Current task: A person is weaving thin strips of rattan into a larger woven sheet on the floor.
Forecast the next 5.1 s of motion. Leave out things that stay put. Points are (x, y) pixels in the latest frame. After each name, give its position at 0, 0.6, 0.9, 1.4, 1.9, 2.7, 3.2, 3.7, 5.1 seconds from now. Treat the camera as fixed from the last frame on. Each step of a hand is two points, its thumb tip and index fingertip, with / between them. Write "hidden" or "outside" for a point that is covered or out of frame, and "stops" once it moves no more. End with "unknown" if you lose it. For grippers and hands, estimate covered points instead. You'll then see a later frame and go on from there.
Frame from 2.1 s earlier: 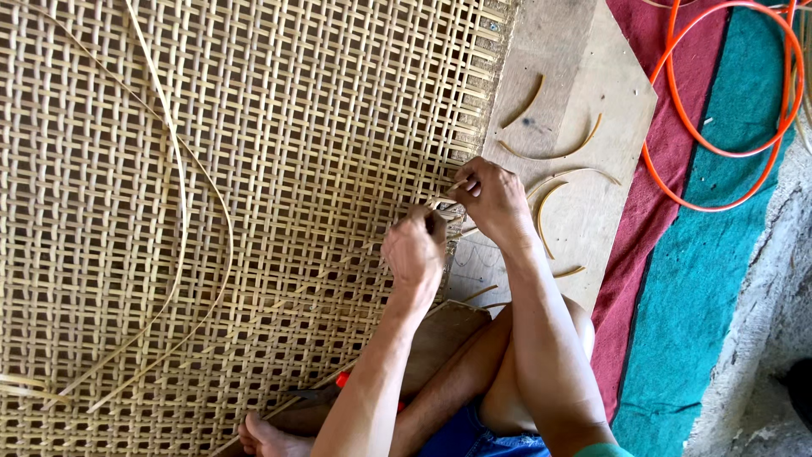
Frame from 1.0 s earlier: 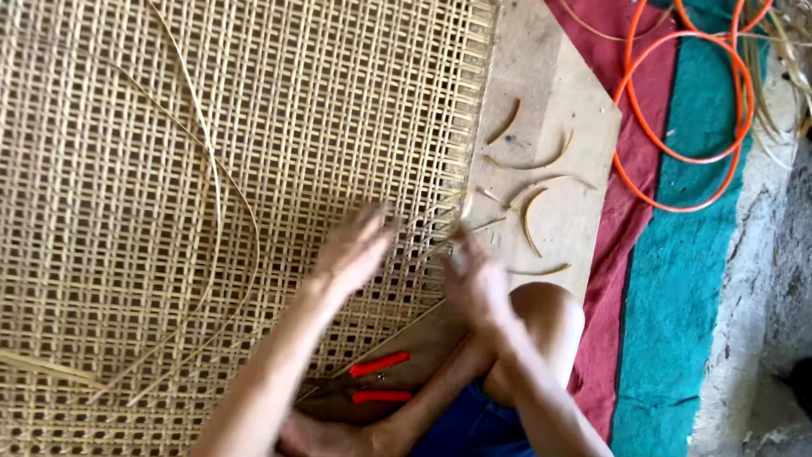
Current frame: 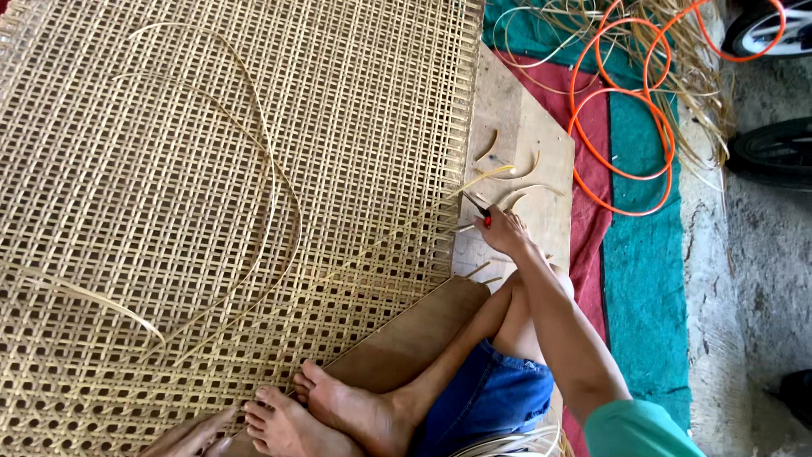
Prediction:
red-handled cutters: (482, 212) (472, 213) (402, 311) (394, 321) stops
long rattan strip: (296, 209) (296, 209) (296, 209) (296, 209) (306, 229) (172, 440) outside outside (80, 400)
left hand: (225, 446)/(233, 403) (187, 450)/(194, 412) (160, 412)/(159, 401) (191, 356)/(187, 344) (214, 341)/(213, 339) (236, 382)/(234, 360) (179, 386)/(186, 376) (164, 403)/(168, 397) (193, 373)/(193, 364)
right hand: (472, 216)/(488, 222) (458, 215)/(472, 225) (388, 323)/(391, 292) (285, 336)/(289, 327) (272, 284)/(276, 287) (281, 358)/(282, 363) (190, 359)/(196, 356) (194, 363)/(202, 355) (203, 350)/(207, 344)

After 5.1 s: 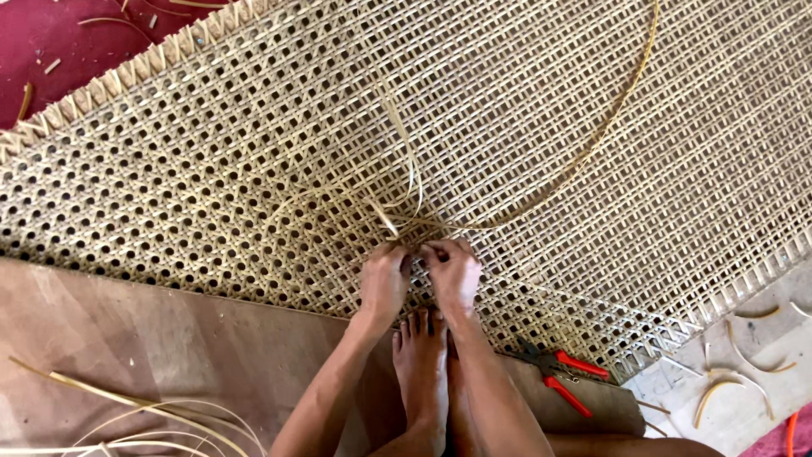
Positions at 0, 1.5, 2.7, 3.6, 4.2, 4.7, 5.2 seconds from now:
long rattan strip: (311, 193) (424, 256) (551, 276) (521, 270) (559, 391) (459, 303) (357, 298)
left hand: (405, 260)/(411, 254) (422, 275)/(424, 267) (384, 230)/(387, 225) (388, 254)/(395, 248) (469, 286)/(457, 293) (460, 344)/(445, 350) (446, 311)/(442, 306)
right hand: (423, 250)/(426, 247) (435, 258)/(439, 258) (741, 311)/(745, 307) (613, 285)/(605, 276) (805, 375)/(809, 359) (470, 377)/(462, 366) (524, 337)/(516, 334)

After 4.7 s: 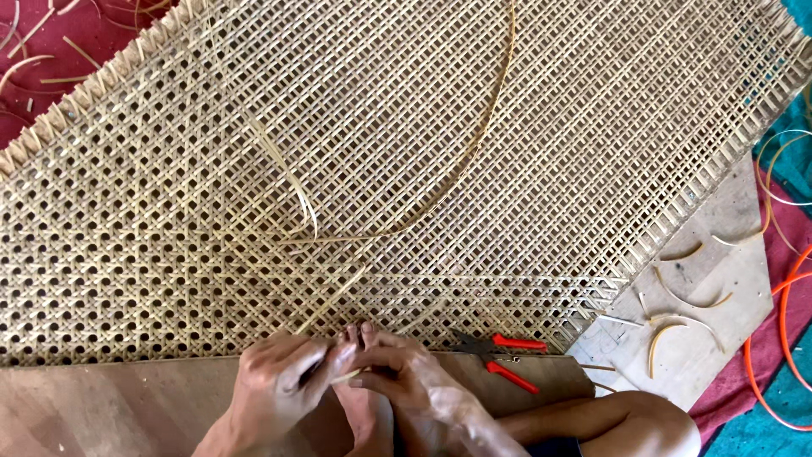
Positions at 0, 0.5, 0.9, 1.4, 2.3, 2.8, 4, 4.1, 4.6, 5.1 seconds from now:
long rattan strip: (324, 308) (255, 325) (239, 281) (322, 271) (330, 244) (334, 239) (452, 265) (430, 275) (408, 269) (444, 260)
left hand: (341, 347)/(332, 356) (357, 317)/(356, 313) (371, 292)/(375, 289) (354, 294)/(357, 286) (416, 275)/(420, 259) (382, 295)/(385, 285) (436, 280)/(443, 265) (414, 283)/(422, 274) (400, 287)/(402, 282) (394, 279)/(402, 271)
right hand: (359, 377)/(358, 368) (436, 325)/(434, 323) (395, 288)/(395, 286) (371, 266)/(383, 269) (440, 251)/(443, 253) (393, 264)/(401, 263) (482, 252)/(479, 252) (449, 256)/(448, 257) (417, 267)/(421, 263) (496, 252)/(494, 255)

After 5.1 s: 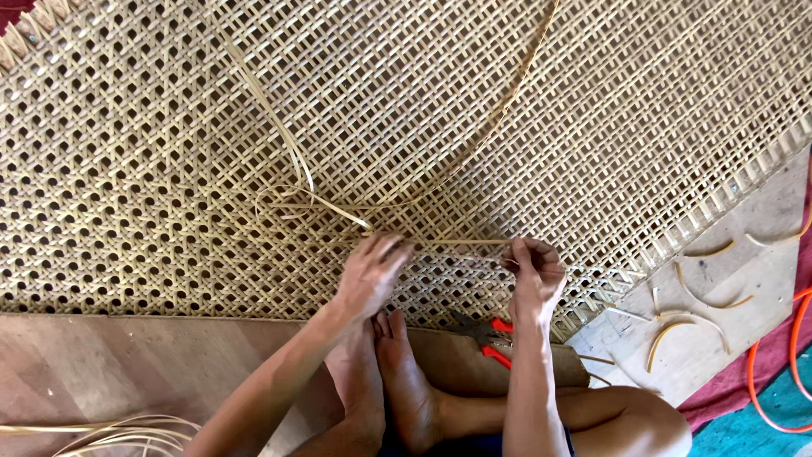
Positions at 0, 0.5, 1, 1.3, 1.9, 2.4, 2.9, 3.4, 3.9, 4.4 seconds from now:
long rattan strip: (457, 242) (456, 247) (463, 245) (465, 249) (501, 283) (374, 249) (360, 262) (365, 255) (384, 238) (385, 225)
left hand: (400, 257)/(409, 250) (328, 244)/(335, 240) (365, 237)/(373, 233) (368, 246)/(379, 239) (416, 269)/(391, 288) (432, 269)/(438, 270) (424, 286)/(427, 280) (428, 260)/(434, 257) (467, 267)/(474, 263) (451, 272)/(458, 270)
right hand: (517, 240)/(514, 242) (549, 248)/(538, 254) (536, 237)/(529, 228) (540, 251)/(518, 249) (635, 290)/(629, 288) (461, 247)/(458, 247) (444, 249)/(455, 247) (454, 243)/(465, 239) (504, 247)/(506, 246) (470, 247)/(479, 241)

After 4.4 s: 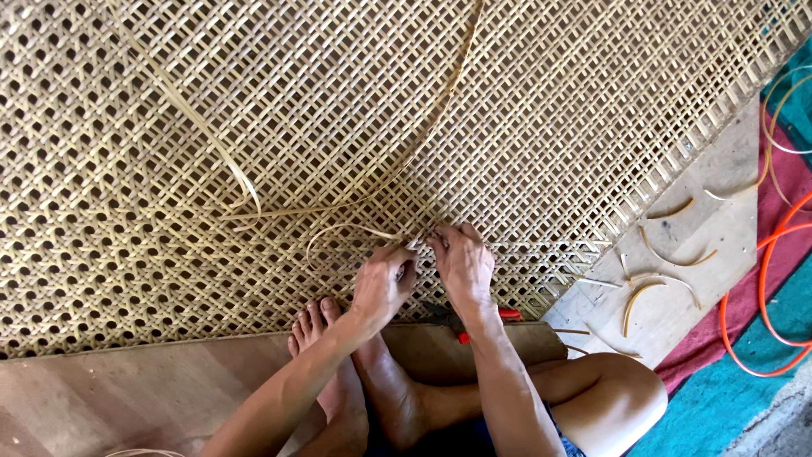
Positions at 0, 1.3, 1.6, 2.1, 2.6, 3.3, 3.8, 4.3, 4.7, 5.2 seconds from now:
long rattan strip: (340, 227) (419, 239) (512, 239) (367, 214) (359, 213) (471, 241) (454, 237) (491, 229) (410, 242) (553, 245)
left hand: (412, 267)/(419, 263) (351, 279)/(363, 271) (476, 257)/(487, 232) (435, 272)/(439, 264) (448, 249)/(455, 246) (438, 246)/(450, 245) (441, 237)/(450, 235) (428, 262)/(449, 253) (365, 252)/(368, 247) (404, 246)/(417, 232)
right hand: (429, 238)/(438, 231) (472, 232)/(476, 230) (549, 235)/(552, 234) (456, 239)/(463, 237) (464, 235)/(470, 234) (504, 222)/(506, 220) (472, 222)/(474, 222) (541, 224)/(540, 225) (499, 223)/(491, 222) (690, 256)/(690, 258)

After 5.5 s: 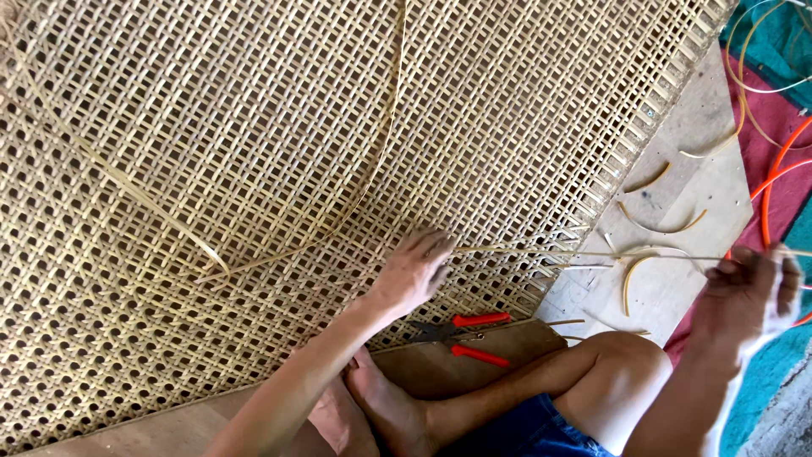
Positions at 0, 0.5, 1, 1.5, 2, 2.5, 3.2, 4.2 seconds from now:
long rattan strip: (584, 253) (466, 242) (463, 247) (420, 256) (426, 256) (423, 263) (481, 244) (455, 259)
left hand: (444, 269)/(456, 242) (416, 283)/(390, 300) (462, 281)/(457, 276) (440, 275)/(445, 270) (446, 278)/(449, 268) (440, 281)/(444, 271) (471, 265)/(473, 256) (434, 305)/(434, 302)
right hand: (768, 247)/(773, 253) (533, 211)/(530, 208) (474, 237)/(471, 235) (454, 243)/(455, 241) (452, 250)/(454, 244) (451, 258)/(458, 244) (493, 233)/(492, 231) (508, 223)/(506, 220)

